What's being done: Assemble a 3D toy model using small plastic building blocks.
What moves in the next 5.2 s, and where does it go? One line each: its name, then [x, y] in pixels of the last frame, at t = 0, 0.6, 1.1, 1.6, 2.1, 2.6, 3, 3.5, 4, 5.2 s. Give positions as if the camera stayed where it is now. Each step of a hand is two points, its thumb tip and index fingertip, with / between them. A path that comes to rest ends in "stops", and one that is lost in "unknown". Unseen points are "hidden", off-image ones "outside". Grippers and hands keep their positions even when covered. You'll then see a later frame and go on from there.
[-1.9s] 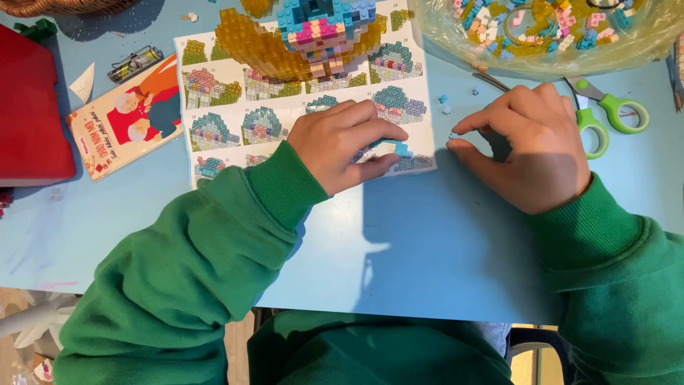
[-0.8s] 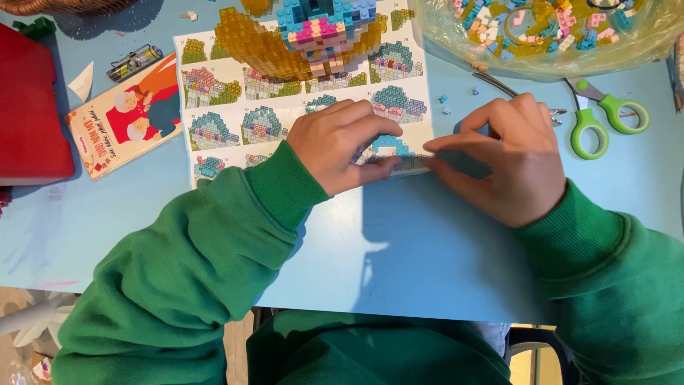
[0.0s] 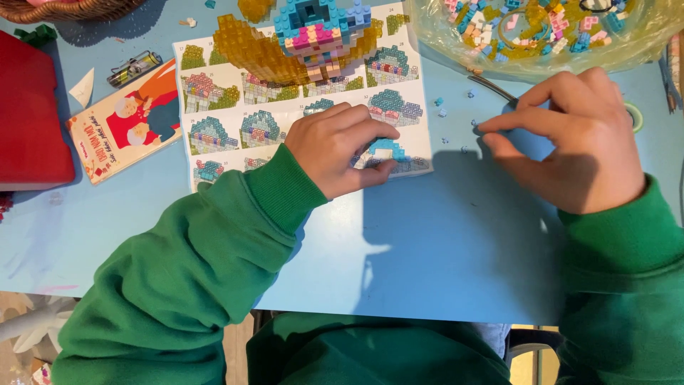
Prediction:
tiny light blue brick: hidden hidden [511, 129] [492, 122] [479, 120] [414, 162] [416, 173] [414, 163] [417, 163] [413, 170]
left hand: [392, 160]/[392, 139] [394, 163]/[392, 137] [394, 164]/[392, 137] [394, 165]/[392, 138] [393, 162]/[393, 136] [405, 162]/[413, 145] [409, 166]/[409, 160] [406, 166]/[404, 150] [408, 167]/[405, 154] [407, 165]/[403, 162]
right hand: [489, 141]/[488, 120] [471, 161]/[477, 136] [499, 139]/[503, 109] [501, 123]/[494, 109] [487, 124]/[490, 109] [421, 164]/[418, 153] [418, 176]/[419, 160] [422, 167]/[420, 151] [418, 168]/[423, 146] [414, 176]/[421, 161]

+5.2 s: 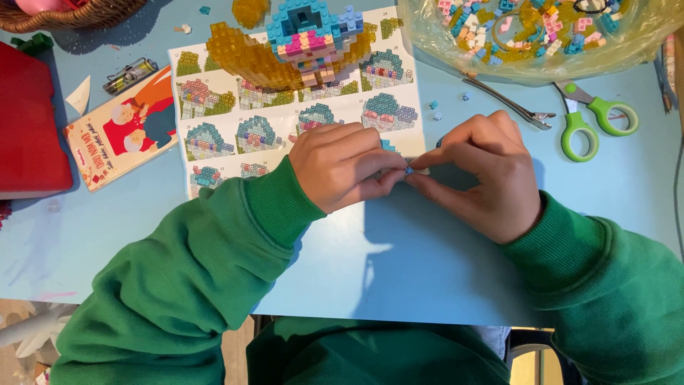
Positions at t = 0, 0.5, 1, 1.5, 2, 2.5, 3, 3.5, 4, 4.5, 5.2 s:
blue and white block assembly: [387, 147] [386, 158] [381, 159] [382, 159] [382, 156] [380, 147] [379, 137] [386, 135] [389, 139] [391, 143] [396, 157]
tiny light blue brick: [440, 141] [440, 141] [440, 141] [440, 141] [440, 141] [440, 141] [440, 141] [440, 141] [440, 141] [443, 140] [409, 162]
tiny light blue brick: [408, 170] [408, 163] [404, 162] [405, 164] [404, 161] [398, 152] hidden hidden hidden hidden hidden
left hand: [402, 165]/[397, 163] [396, 159]/[393, 148] [387, 167]/[387, 150] [386, 166]/[386, 151] [386, 165]/[384, 148] [384, 157]/[384, 140] [383, 144]/[382, 127] [384, 144]/[384, 126] [385, 146]/[386, 128] [385, 150]/[388, 133] [385, 145]/[407, 142]
right hand: [410, 176]/[416, 161] [408, 168]/[419, 155] [405, 167]/[413, 151] [408, 169]/[416, 153] [403, 166]/[414, 156] [403, 151]/[416, 142] [415, 146]/[399, 144] [490, 125]/[488, 109] [470, 161]/[468, 135] [443, 151]/[447, 127] [416, 161]/[408, 153]

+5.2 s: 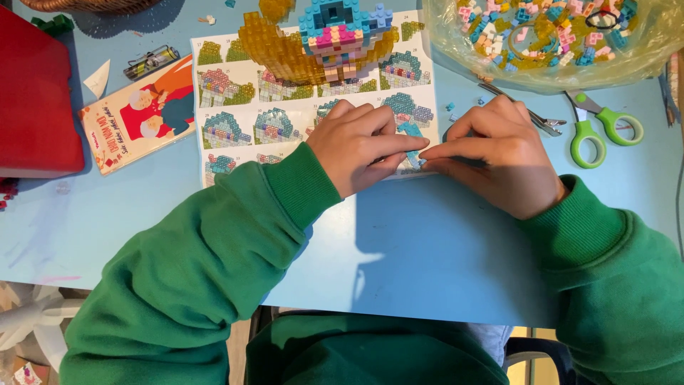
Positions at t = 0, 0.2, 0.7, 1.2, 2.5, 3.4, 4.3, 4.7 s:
blue and white block assembly: [411, 156] [411, 157] [410, 158] [411, 157] hidden hidden [392, 145] [393, 144]
tiny light blue brick: [452, 117] [452, 117] [452, 117] [452, 117] [452, 117] [421, 150] hidden hidden
left hand: [400, 144]/[422, 142] [399, 144]/[422, 143] [400, 146]/[422, 142] [401, 149]/[419, 143] [399, 156]/[415, 142] [411, 150]/[423, 138] [407, 157]/[405, 131] [408, 159]/[404, 136]
right hand: [430, 161]/[423, 152] [429, 162]/[424, 153] [426, 163]/[423, 156] [421, 162]/[422, 161] [469, 125]/[473, 109] [422, 155]/[432, 137] [461, 132]/[465, 121] [484, 130]/[486, 116]

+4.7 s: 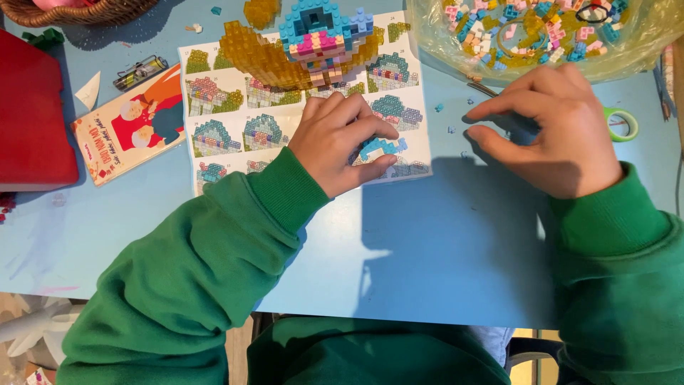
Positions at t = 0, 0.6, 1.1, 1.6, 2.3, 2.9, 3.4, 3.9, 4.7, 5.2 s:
tiny light blue brick: [465, 154] [465, 154] [407, 149] [406, 151] [404, 148] [406, 147] [406, 147] [404, 147] [408, 150] [409, 149]
right hand: [473, 129]/[474, 115] [471, 160]/[463, 141] [406, 152]/[412, 136] [414, 153]/[409, 139] [415, 144]/[415, 142] [415, 146]/[414, 138] [415, 146]/[416, 140] [418, 140]/[429, 148] [420, 155]/[417, 147] [422, 151]/[420, 145]

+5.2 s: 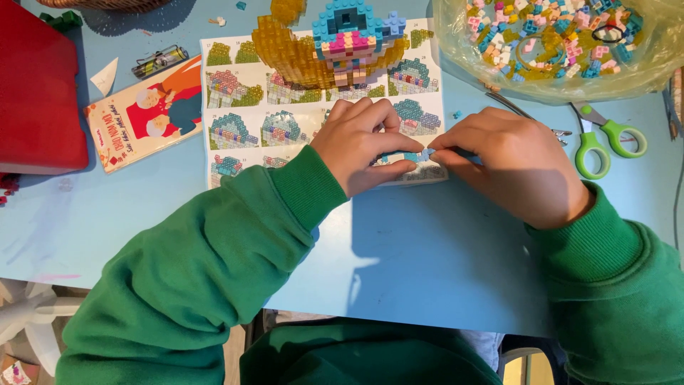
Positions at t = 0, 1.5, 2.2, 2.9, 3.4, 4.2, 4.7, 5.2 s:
blue and white block assembly: [407, 157] [410, 157] [413, 159] [419, 161] stops
tiny light blue brick: hidden [468, 138] [468, 138] [468, 138] [442, 162] stops
left hand: [412, 164]/[419, 146] [414, 165]/[420, 147] [410, 166]/[428, 146] [420, 172]/[430, 146] [432, 167]/[447, 156] [427, 174]/[434, 153] [418, 169]/[421, 156] [418, 168]/[423, 157]
right hand: [441, 155]/[438, 150] [455, 170]/[434, 152] [544, 119]/[533, 106] [497, 142]/[500, 133] [448, 156]/[456, 141] [447, 159]/[450, 155] stops

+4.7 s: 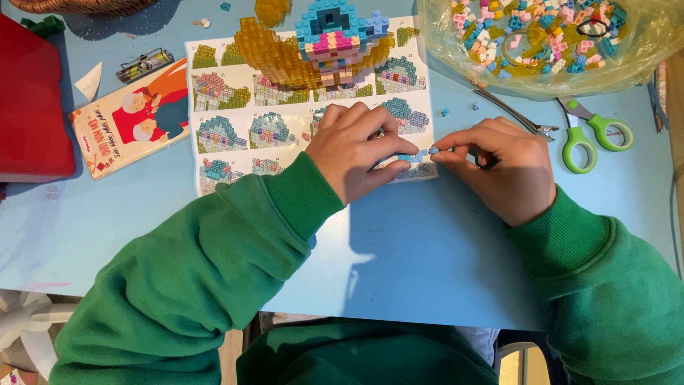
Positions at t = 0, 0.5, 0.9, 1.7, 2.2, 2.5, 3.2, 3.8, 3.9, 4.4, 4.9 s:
blue and white block assembly: [409, 157] [408, 158] [408, 159] [409, 160] [397, 143] [398, 141] [403, 142] [403, 143] [404, 143] [404, 144] [395, 153]
left hand: [406, 164]/[409, 151] [406, 164]/[411, 152] [406, 165]/[410, 152] [407, 163]/[411, 152] [393, 147]/[396, 133] [394, 148]/[394, 134] [392, 146]/[405, 134] [395, 148]/[404, 134] [394, 147]/[404, 135] [394, 147]/[404, 135] [409, 167]/[407, 135]
right hand: [437, 154]/[441, 147] [435, 154]/[437, 146] [435, 157]/[438, 148] [435, 157]/[434, 159] [432, 158]/[422, 140] [458, 143]/[453, 131] [478, 129]/[475, 126] [470, 136]/[468, 126] [469, 136]/[468, 126] [459, 140]/[459, 130] [437, 161]/[438, 139]

